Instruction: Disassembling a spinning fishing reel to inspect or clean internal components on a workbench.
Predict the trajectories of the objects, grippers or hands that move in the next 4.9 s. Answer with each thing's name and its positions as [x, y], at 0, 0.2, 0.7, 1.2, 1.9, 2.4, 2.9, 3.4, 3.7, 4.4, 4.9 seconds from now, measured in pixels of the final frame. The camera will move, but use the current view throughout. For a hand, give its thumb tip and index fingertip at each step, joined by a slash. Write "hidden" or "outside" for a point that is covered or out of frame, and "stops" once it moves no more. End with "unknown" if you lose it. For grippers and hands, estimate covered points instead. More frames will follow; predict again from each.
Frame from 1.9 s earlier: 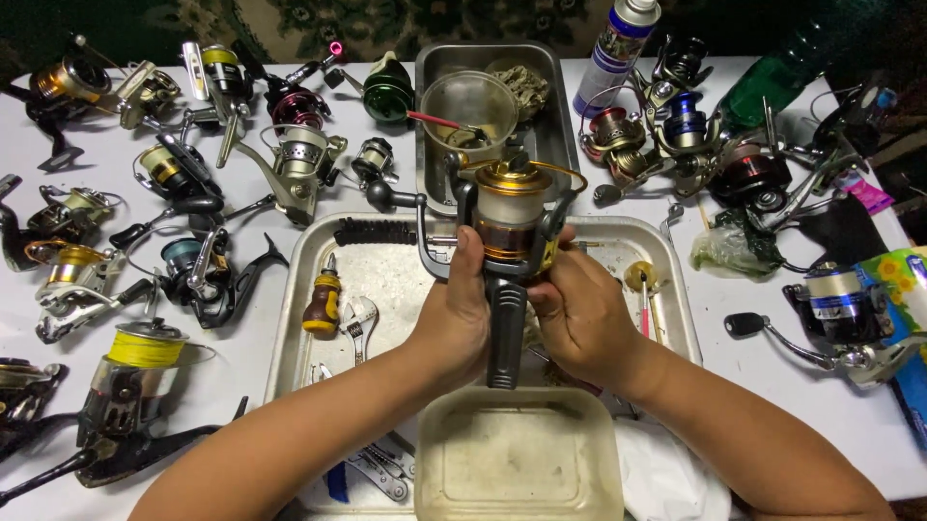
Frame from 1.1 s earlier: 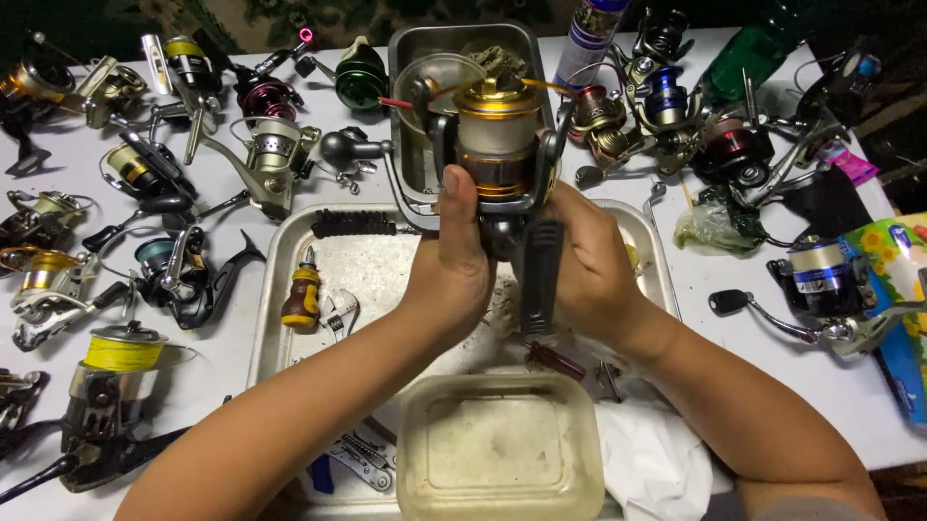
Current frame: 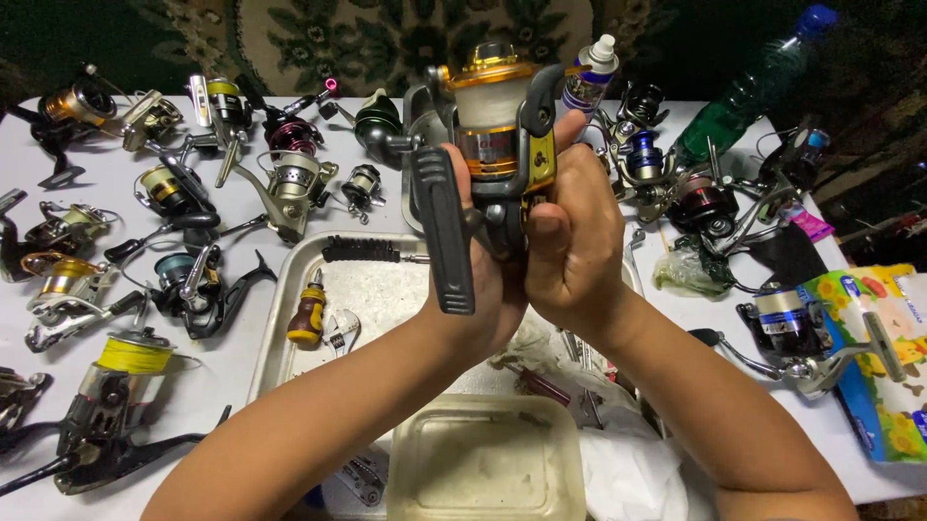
gold and dark grey spinning reel: [495, 159] [507, 157] [491, 173] [492, 192] [493, 216] [506, 220] [500, 224] [520, 232] [514, 225] stops
left hand: [468, 147]/[551, 103] [476, 149]/[560, 114] [446, 172]/[502, 170] [445, 178]/[521, 221] [451, 228]/[509, 197] [454, 194]/[550, 198] [454, 240]/[492, 239] [476, 247]/[538, 222] [471, 190]/[574, 206] [447, 231]/[505, 229] [492, 233]/[540, 191]
right hand: [553, 213]/[530, 213] [550, 229]/[531, 219] [510, 217]/[492, 209] [538, 247]/[511, 231] [530, 248]/[495, 242] [543, 284]/[542, 272] [526, 261]/[490, 250] [568, 268]/[508, 251] [562, 285]/[534, 273] [547, 237]/[494, 235] [560, 266]/[521, 256]

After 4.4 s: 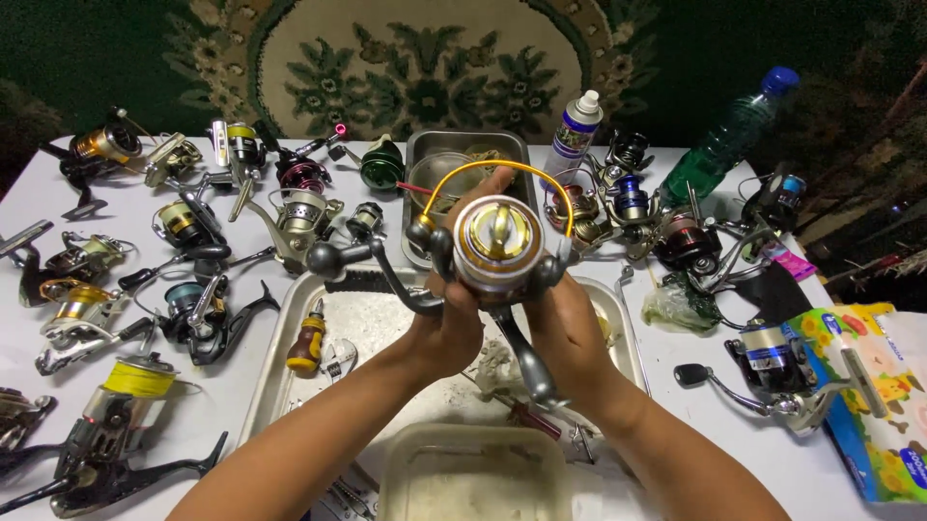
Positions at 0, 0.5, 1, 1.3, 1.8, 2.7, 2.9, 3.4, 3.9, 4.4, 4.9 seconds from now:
gold and dark grey spinning reel: [497, 260] [500, 260] [480, 230] [509, 267] [501, 278] [355, 258] [314, 256] [268, 228] [294, 210] [332, 185] [412, 305]
silver folding multi-tool pliers: [348, 498] [348, 498] [348, 498] [348, 498] [348, 498] [348, 498] [348, 498] [297, 454] [340, 388] [516, 261] [622, 290]
left hand: [442, 264]/[496, 262] [480, 266]/[527, 228] [442, 206]/[530, 228] [478, 238]/[536, 275] [455, 282]/[439, 302] [350, 268]/[385, 226] [324, 262]/[325, 218] [265, 240]/[248, 212] [225, 216]/[202, 244] [292, 199]/[358, 160] [420, 321]/[409, 261]
right hand: [529, 270]/[483, 267] [540, 296]/[507, 287] [549, 272]/[547, 268] [513, 272]/[527, 190] [507, 274]/[511, 204] unknown

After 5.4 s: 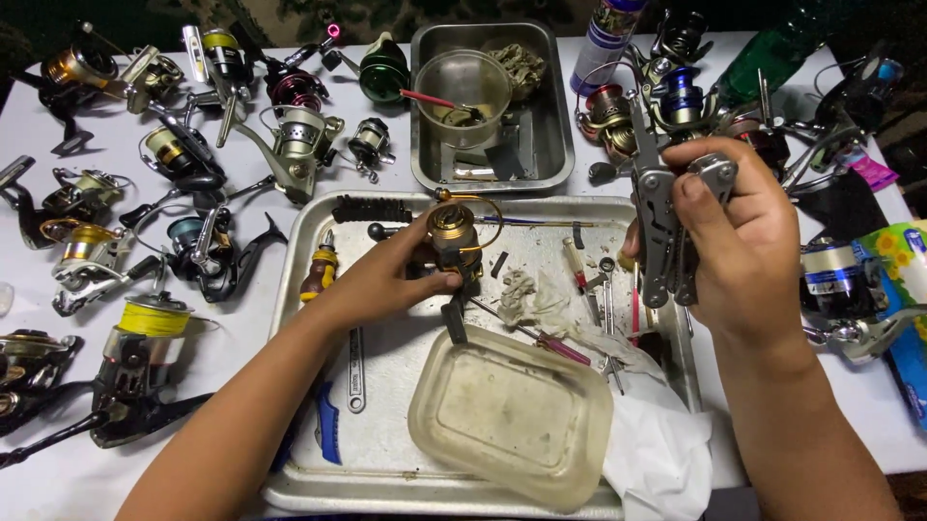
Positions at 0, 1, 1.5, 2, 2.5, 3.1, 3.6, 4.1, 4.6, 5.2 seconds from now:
gold and dark grey spinning reel: [453, 249] [431, 241] [453, 235] [482, 248] [482, 248] [482, 248] [482, 248] [482, 248] [482, 248] [461, 244]
silver folding multi-tool pliers: [675, 224] [636, 227] [596, 217] [605, 182] [696, 145] [655, 127] outside outside [921, 127] [854, 107]
left hand: [459, 283]/[462, 204] [453, 273]/[413, 219] [432, 251]/[414, 218] [592, 129]/[623, 108] outside unknown
right hand: [684, 181]/[671, 161] [633, 191]/[626, 174] [593, 196]/[592, 167] [627, 140]/[609, 126] outside/[924, 110] [649, 210]/[647, 233] outside/[877, 135] outside outside [812, 146]/[886, 21]

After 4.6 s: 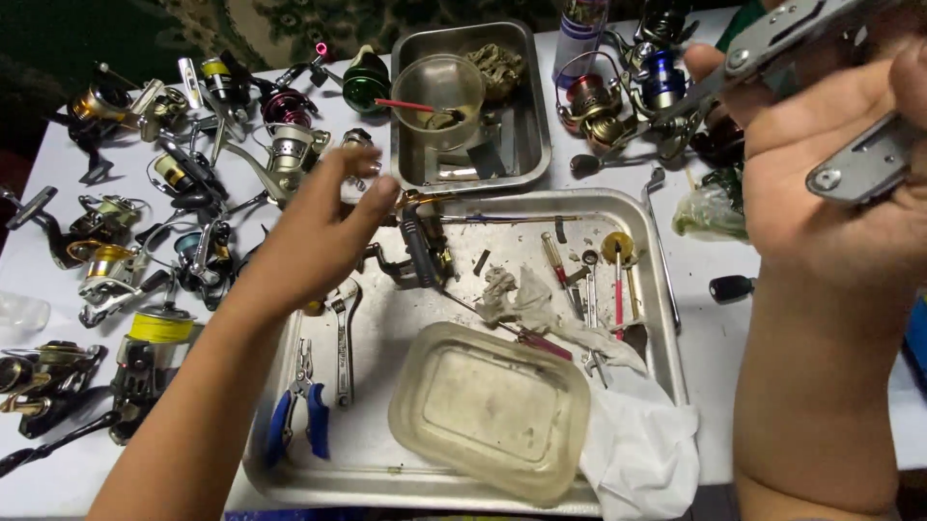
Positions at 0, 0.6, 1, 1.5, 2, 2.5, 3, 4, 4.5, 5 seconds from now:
gold and dark grey spinning reel: [420, 246] [419, 242] [410, 239] [268, 146] [292, 206] [310, 217] [307, 224] [297, 234] [296, 219] [310, 232]
silver folding multi-tool pliers: [833, 87] [778, 74] [765, 61] [567, 156] [467, 211] [463, 221] [463, 229] [461, 248] [461, 238] [454, 241]
left hand: [401, 182]/[386, 153] [449, 249]/[411, 180] [405, 243]/[395, 175] [306, 233]/[221, 115] [357, 309]/[228, 199] [386, 331]/[257, 218] [382, 341]/[232, 234] [306, 345]/[256, 192] [358, 336]/[233, 211] [390, 347]/[235, 244]
right hand: [914, 69]/outside [734, 117]/outside [732, 85]/outside [546, 239]/[527, 167] [483, 278]/[471, 221] [481, 273]/[467, 229] [482, 286]/[471, 199] [480, 263]/[435, 202] [487, 278]/[434, 176] [475, 282]/[429, 181]

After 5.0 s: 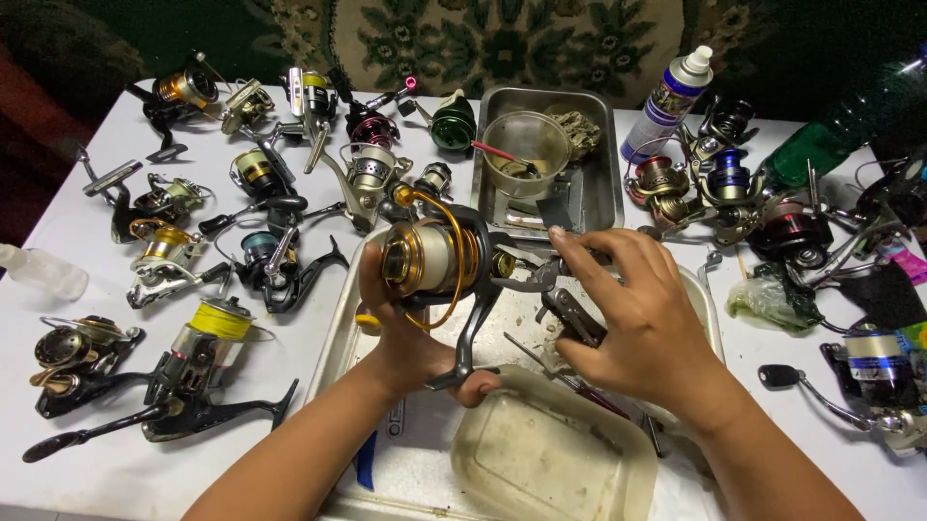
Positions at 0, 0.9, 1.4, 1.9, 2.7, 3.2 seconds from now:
gold and dark grey spinning reel: [452, 260] [458, 261] [456, 256] [463, 264] [471, 267] [461, 254]
left hand: [488, 383]/[369, 257] [468, 381]/[375, 229] [494, 374]/[374, 247] [488, 379]/[383, 249] [446, 383]/[413, 215] [485, 381]/[387, 232]
right hand: [564, 331]/[556, 231] [569, 327]/[561, 246] [565, 326]/[558, 239] [576, 322]/[564, 254] [570, 316]/[564, 255] [571, 328]/[557, 240]

